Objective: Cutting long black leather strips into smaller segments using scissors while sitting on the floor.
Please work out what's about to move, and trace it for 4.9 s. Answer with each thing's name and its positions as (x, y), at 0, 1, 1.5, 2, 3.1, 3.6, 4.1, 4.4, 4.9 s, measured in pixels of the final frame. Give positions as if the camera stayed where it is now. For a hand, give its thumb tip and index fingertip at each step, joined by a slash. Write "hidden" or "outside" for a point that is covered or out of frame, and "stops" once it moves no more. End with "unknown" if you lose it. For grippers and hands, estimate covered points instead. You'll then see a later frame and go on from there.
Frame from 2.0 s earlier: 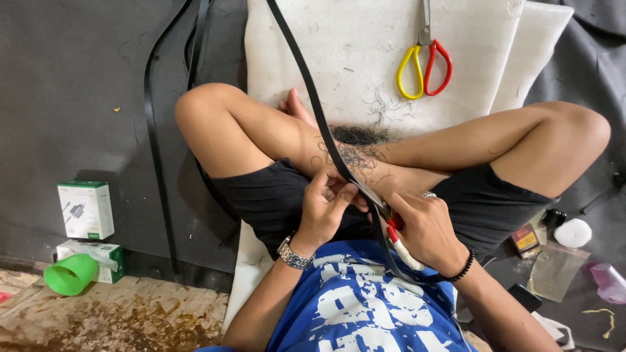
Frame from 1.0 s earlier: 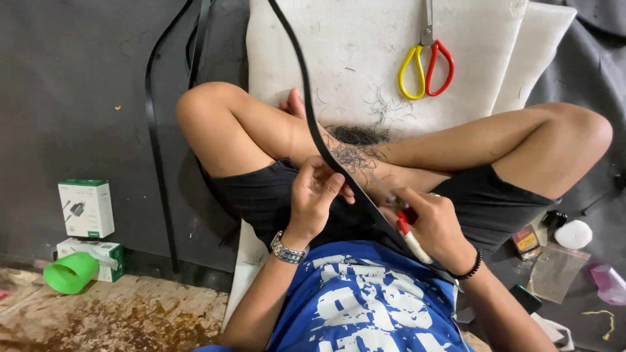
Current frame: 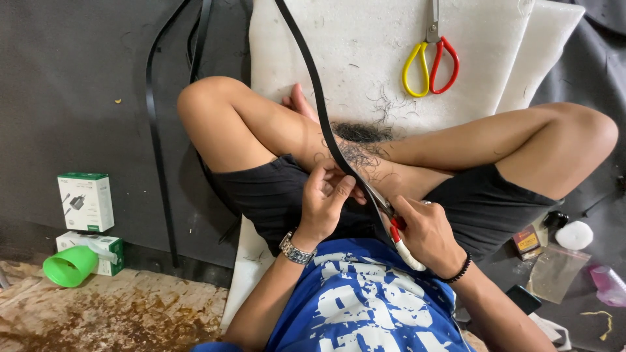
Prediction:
long black leather strip: (340, 161) (332, 159) (314, 150) (295, 157) (277, 161) (252, 152) (252, 156) (251, 155) (252, 148)
scissors with red and white handles: (391, 221) (397, 204) (387, 184) (378, 170) (368, 147) (343, 163) (345, 163) (343, 164) (346, 157)
left hand: (351, 177)/(348, 170) (347, 189)/(346, 174) (327, 184)/(327, 169) (309, 186)/(310, 173) (300, 187)/(299, 176) (277, 174)/(279, 168) (276, 175)/(277, 174) (276, 175)/(276, 174) (279, 169)/(278, 167)
right hand: (384, 220)/(395, 217) (380, 201)/(382, 211) (373, 190)/(372, 180) (367, 179)/(365, 172) (364, 162)/(363, 162) (334, 176)/(332, 154) (336, 175)/(334, 174) (334, 175)/(332, 175) (335, 169)/(334, 167)

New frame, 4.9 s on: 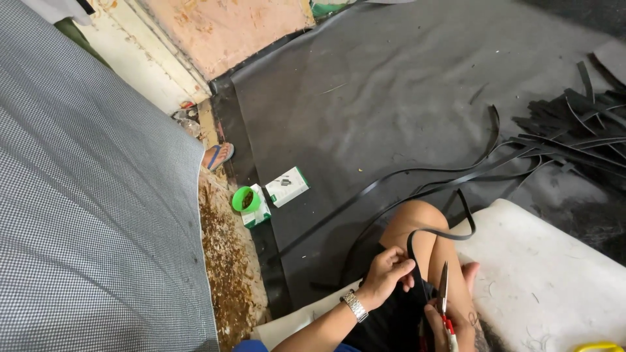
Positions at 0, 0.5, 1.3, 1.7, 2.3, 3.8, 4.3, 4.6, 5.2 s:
long black leather strip: (411, 239) (411, 238) (414, 239) (413, 239) (427, 252) (449, 271) (447, 276) (448, 282) (455, 292)
scissors with red and white handles: (445, 314) (447, 314) (456, 316) (455, 316) (465, 341) (459, 348) (458, 348) outside outside
left hand: (412, 264)/(410, 263) (413, 265)/(411, 264) (415, 263)/(413, 264) (414, 264)/(412, 264) (427, 263)/(426, 260) (454, 282)/(449, 284) (451, 286)/(448, 287) (453, 293)/(450, 293) (458, 299)/(455, 296)
right hand: (430, 312)/(428, 311) (431, 314)/(430, 312) (441, 314)/(437, 313) (439, 314)/(435, 312) (449, 330)/(442, 330) (450, 333)/(462, 336) (452, 332)/(463, 341) stops

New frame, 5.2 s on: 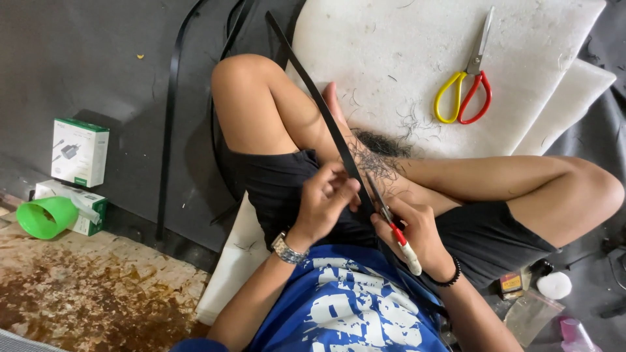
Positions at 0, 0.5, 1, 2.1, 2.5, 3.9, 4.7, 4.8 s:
long black leather strip: (353, 174) (354, 178) (358, 183) (358, 185) (365, 185) (374, 190) (365, 186) (366, 188)
scissors with red and white handles: (392, 226) (396, 234) (391, 229) (405, 232) (397, 233) (412, 230) (396, 233) (396, 233)
left hand: (359, 182)/(355, 178) (347, 167)/(346, 163) (357, 180)/(355, 179) (346, 167)/(342, 159) (366, 179)/(355, 171) (378, 195)/(369, 183) (364, 184)/(355, 176) (364, 184)/(356, 176)
right hand: (370, 215)/(380, 217) (382, 228)/(388, 211) (380, 220)/(393, 218) (389, 227)/(398, 215) (384, 226)/(399, 224) (388, 219)/(395, 225) (381, 225)/(391, 218) (382, 224)/(392, 218)

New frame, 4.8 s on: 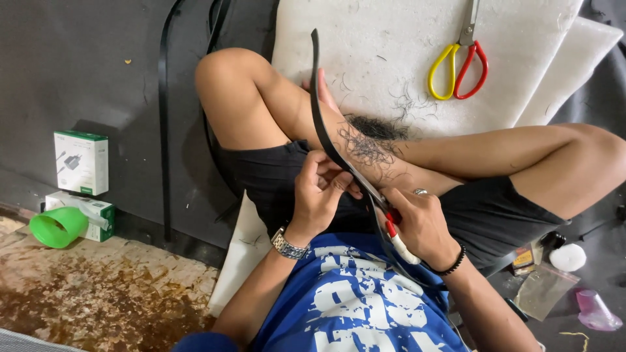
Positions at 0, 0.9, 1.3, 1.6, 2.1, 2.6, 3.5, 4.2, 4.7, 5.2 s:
long black leather strip: (353, 175) (360, 180) (354, 180) (353, 179) (355, 174) (365, 178) (371, 185) (355, 172) (366, 177) (370, 183)
scissors with red and white handles: (388, 218) (406, 213) (402, 218) (408, 221) (389, 216) (395, 215) (404, 214) (411, 214) (394, 215) (396, 216)
left hand: (350, 171)/(342, 164) (365, 186)/(357, 174) (336, 158)/(333, 146) (330, 158)/(327, 147) (346, 165)/(341, 159) (362, 174)/(355, 168) (370, 184)/(366, 177) (327, 143)/(324, 133) (354, 163)/(351, 158) (363, 172)/(359, 164)
right hand: (373, 210)/(383, 203) (384, 206)/(397, 211) (379, 212)/(385, 215) (389, 217)/(401, 208) (376, 209)/(387, 202) (381, 207)/(396, 206) (389, 201)/(401, 206) (394, 208)/(404, 208) (381, 205)/(397, 207) (383, 208)/(397, 206)

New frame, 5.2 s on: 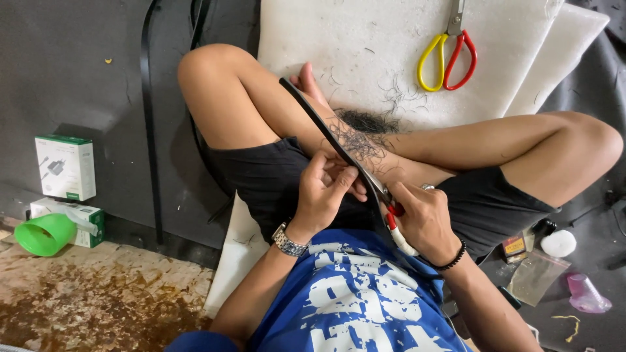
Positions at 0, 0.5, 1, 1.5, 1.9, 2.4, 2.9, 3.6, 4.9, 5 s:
long black leather strip: (363, 179) (370, 184) (364, 182) (368, 185) (371, 189) (376, 194) (359, 187) (369, 192) (374, 200) (375, 202)
scissors with red and white handles: (389, 211) (396, 213) (395, 209) (390, 215) (394, 212) (405, 210) (404, 202) (389, 206) stops
left hand: (355, 168)/(351, 161) (366, 178)/(362, 170) (350, 161)/(350, 152) (343, 157)/(342, 151) (356, 167)/(355, 162) (367, 176)/(366, 171) (322, 139)/(324, 137) (345, 157)/(344, 157) (363, 178)/(363, 181) (364, 179)/(364, 182)
right hand: (376, 204)/(391, 201) (383, 204)/(397, 202) (377, 202)/(388, 207) (377, 203)/(387, 197) (384, 202)/(394, 201) (387, 196)/(396, 195) (373, 195)/(380, 203) stops

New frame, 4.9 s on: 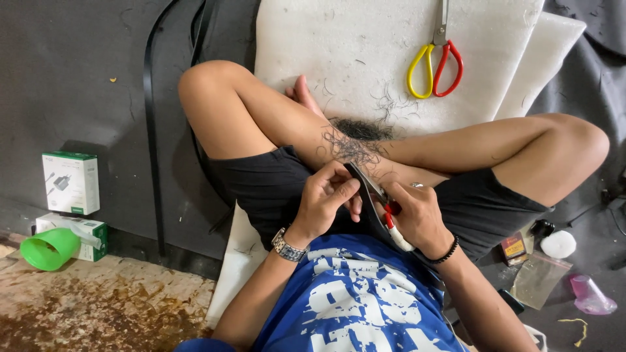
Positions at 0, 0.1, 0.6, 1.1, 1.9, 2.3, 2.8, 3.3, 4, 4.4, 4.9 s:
long black leather strip: (368, 203) (369, 206) (369, 197) (335, 167) (366, 68) (317, 70) (316, 96) (313, 93) (319, 97) (322, 102) (326, 105)
scissors with red and white handles: (386, 210) (387, 211) (403, 203) (402, 215) (399, 68) outside (386, 207) (388, 212) stops
left hand: (356, 182)/(357, 185) (358, 183)/(357, 186) (354, 173)/(353, 172) (277, 121)/(274, 122) (351, 207)/(353, 191) (342, 158)/(339, 141) (355, 165)/(342, 145) (352, 169)/(339, 155) (358, 178)/(346, 160) (358, 181)/(348, 166) (365, 188)/(353, 172)
right hand: (372, 201)/(386, 197) (370, 201)/(382, 195) (377, 201)/(384, 207) (399, 220)/(400, 194) unknown

